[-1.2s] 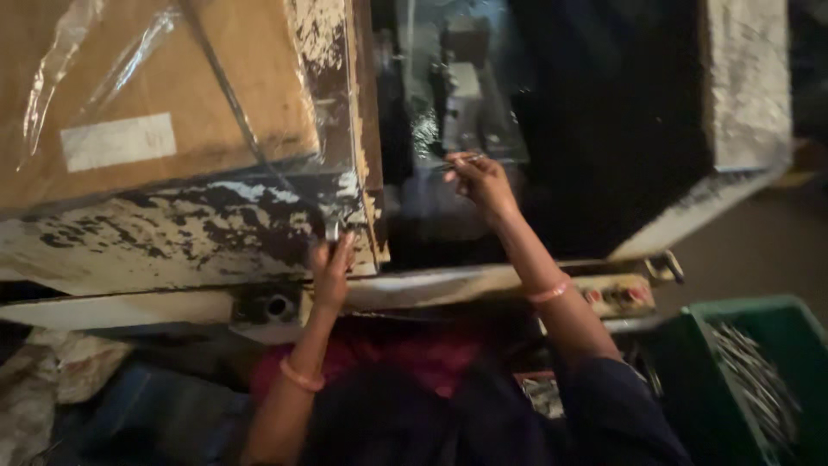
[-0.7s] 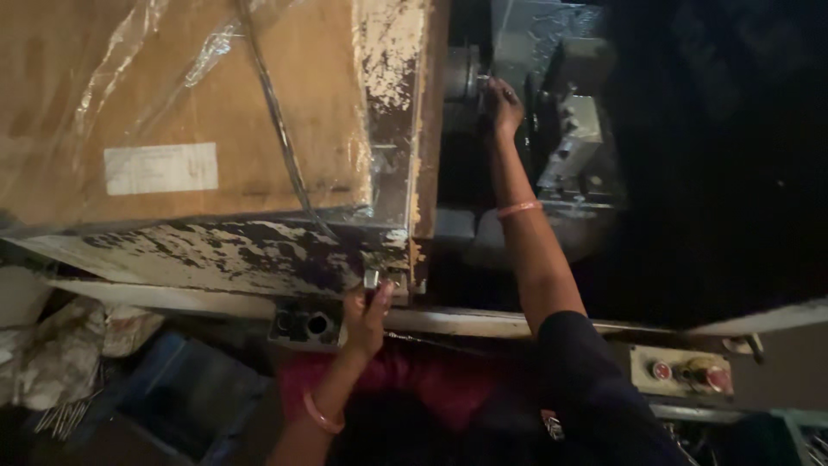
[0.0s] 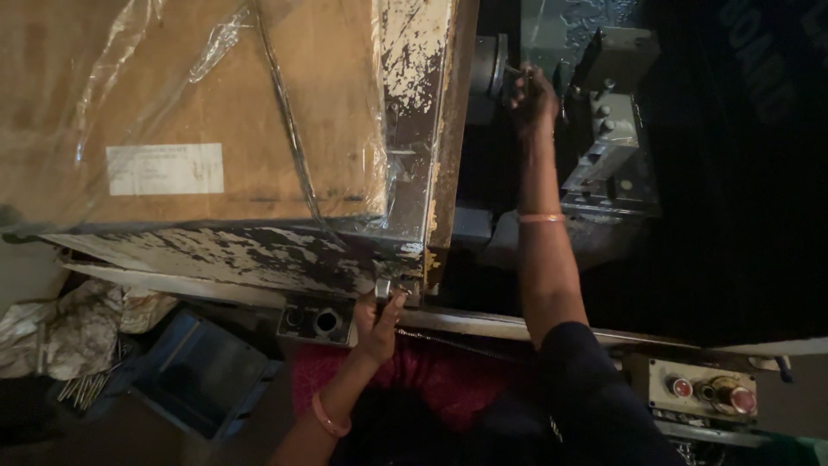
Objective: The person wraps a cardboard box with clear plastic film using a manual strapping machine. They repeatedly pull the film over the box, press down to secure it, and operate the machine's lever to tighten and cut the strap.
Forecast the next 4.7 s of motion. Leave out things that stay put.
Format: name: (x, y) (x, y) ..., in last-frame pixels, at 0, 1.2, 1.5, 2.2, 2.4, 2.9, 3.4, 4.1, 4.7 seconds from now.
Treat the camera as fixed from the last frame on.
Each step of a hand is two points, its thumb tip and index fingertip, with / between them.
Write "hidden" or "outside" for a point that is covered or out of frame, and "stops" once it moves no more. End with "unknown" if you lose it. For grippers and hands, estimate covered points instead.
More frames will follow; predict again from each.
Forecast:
worn sliding machine door with plastic-covered cardboard top: (239, 175) (243, 199) (243, 199) (243, 199) (243, 199) (243, 199) (235, 189) (515, 274) (770, 349)
small steel pin: (533, 80) hidden hidden (504, 66) (505, 66) (508, 60) (508, 60) hidden hidden
small steel pin: (516, 71) hidden hidden (524, 66) (525, 66) (508, 90) (521, 150) hidden hidden
left hand: (400, 296)/(401, 303) (290, 308)/(283, 306) (296, 328)/(292, 328) (297, 315)/(287, 321) (293, 312)/(280, 318) (323, 303)/(313, 295) (387, 277)/(353, 253) (473, 328)/(437, 272) (673, 383)/(634, 302)

